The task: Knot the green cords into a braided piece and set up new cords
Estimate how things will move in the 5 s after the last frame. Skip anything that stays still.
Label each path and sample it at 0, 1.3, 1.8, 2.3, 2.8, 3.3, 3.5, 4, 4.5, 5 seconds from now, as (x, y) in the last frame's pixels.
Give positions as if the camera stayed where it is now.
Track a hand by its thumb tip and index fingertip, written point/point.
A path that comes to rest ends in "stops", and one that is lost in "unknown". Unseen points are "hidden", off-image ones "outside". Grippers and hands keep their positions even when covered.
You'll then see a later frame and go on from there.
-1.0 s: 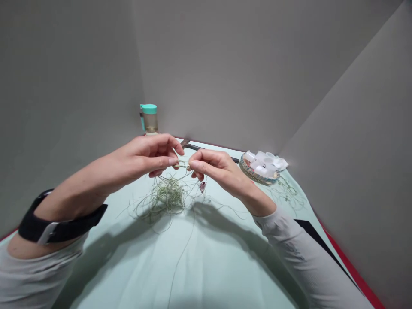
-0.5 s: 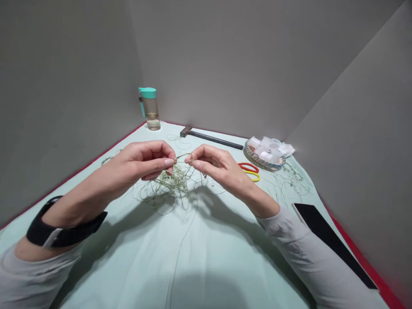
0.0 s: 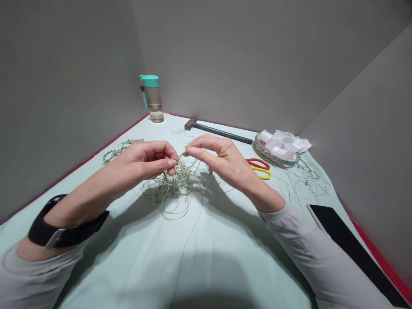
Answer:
bundle of long green cords: (182, 156) (167, 142) outside (218, 53) (195, 190) (215, 211) (217, 210) (210, 211) (206, 282) (205, 240)
left hand: (183, 163)/(176, 169) (171, 150)/(163, 152) (177, 152)/(175, 157) (138, 133)/(140, 132) (203, 194)/(187, 209) (216, 207)/(204, 218) (214, 204)/(199, 216) (175, 195)/(159, 214) (193, 250)/(155, 274) (212, 231)/(189, 247)
right hand: (184, 147)/(187, 160) (162, 136)/(175, 154) unknown

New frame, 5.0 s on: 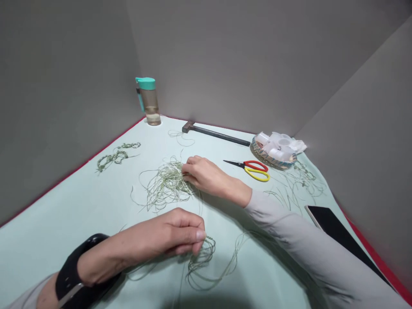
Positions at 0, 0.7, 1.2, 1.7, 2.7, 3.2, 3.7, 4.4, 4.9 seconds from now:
tangled pile of green cords: (169, 182) (173, 171) (167, 175) (165, 176) (169, 178) stops
bundle of long green cords: (207, 249) (209, 257) (208, 260) (208, 256) (208, 256) (206, 251) (201, 206) (200, 215) (201, 215)
green cord strand: hidden hidden hidden (169, 131) (159, 70) (205, 118) hidden (200, 213) hidden
left hand: (215, 240)/(191, 256) (214, 250)/(196, 268) (209, 252)/(196, 271) (209, 253)/(197, 269) (209, 250)/(199, 265) (212, 244)/(199, 258) (201, 196)/(190, 214) (207, 203)/(197, 220) (211, 216)/(195, 230)
right hand: (186, 174)/(186, 181) (180, 117)/(184, 123) (181, 142)/(184, 148) (167, 132)/(172, 123) (162, 52)/(168, 61) unknown

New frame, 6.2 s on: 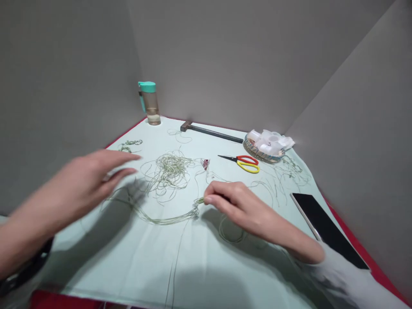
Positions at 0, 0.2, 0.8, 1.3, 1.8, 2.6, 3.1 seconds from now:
bundle of long green cords: (195, 209) (189, 197) (193, 195) (202, 207) stops
green cord strand: hidden hidden hidden hidden hidden (170, 142) (167, 126)
left hand: (138, 168)/(139, 163) (200, 201)/(195, 215) (198, 196)/(191, 214) (203, 209)/(188, 226) (200, 211)/(189, 227) stops
right hand: (200, 196)/(208, 210) (192, 194)/(199, 206) (192, 193)/(198, 207) (191, 174)/(188, 179) (179, 168)/(180, 176) (171, 141)/(174, 144) (169, 120)/(168, 124)

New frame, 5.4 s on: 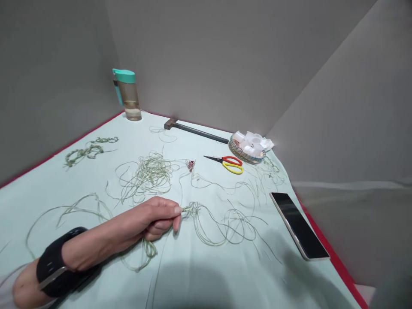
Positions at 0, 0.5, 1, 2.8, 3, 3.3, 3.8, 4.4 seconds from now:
bundle of long green cords: (187, 210) (181, 201) (175, 206) (137, 208) (169, 234) (173, 216) (181, 216) (186, 229)
green cord strand: hidden (174, 226) (173, 214) hidden hidden hidden hidden hidden
left hand: (188, 205)/(173, 227) (185, 202)/(170, 219) (181, 197)/(166, 218) unknown

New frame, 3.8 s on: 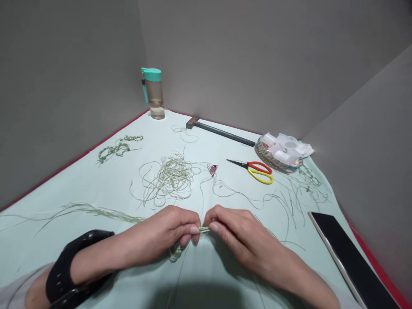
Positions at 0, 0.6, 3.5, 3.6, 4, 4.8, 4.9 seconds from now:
bundle of long green cords: (203, 230) (210, 249) hidden hidden hidden (208, 254) (208, 255)
left hand: (204, 227)/(193, 245) (209, 245)/(191, 266) unknown
right hand: (207, 221)/(204, 231) (263, 192)/(253, 190) (177, 156)/(180, 156) (177, 161)/(180, 156) (176, 163)/(180, 160) (171, 120)/(176, 122) (170, 125)/(172, 127)

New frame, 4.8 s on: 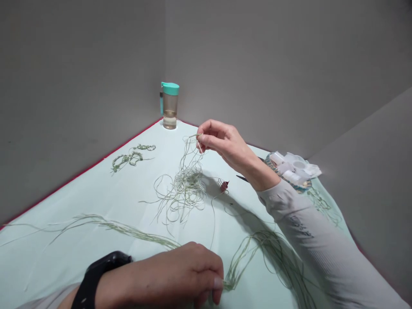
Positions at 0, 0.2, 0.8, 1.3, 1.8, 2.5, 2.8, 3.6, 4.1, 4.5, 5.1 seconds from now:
bundle of long green cords: (228, 284) (228, 285) (228, 283) (229, 285) (231, 288) (234, 252) (223, 252) (226, 248) (229, 252) (239, 251) (259, 210)
green cord strand: (194, 139) (193, 143) (202, 157) (237, 76) hidden (400, 294) (229, 266) (223, 251) hidden hidden hidden
left hand: (230, 284)/(210, 304) (228, 284)/(211, 305) (219, 278)/(213, 302) (223, 282)/(213, 303) (229, 288)/(213, 303) (242, 254)/(218, 264) (242, 247)/(224, 256) (239, 247)/(220, 258) (242, 249)/(218, 263) (231, 254)/(209, 268) unknown
right hand: (196, 138)/(200, 139) (196, 143)/(197, 145) (205, 152)/(205, 156) (244, 64)/(253, 75) unknown

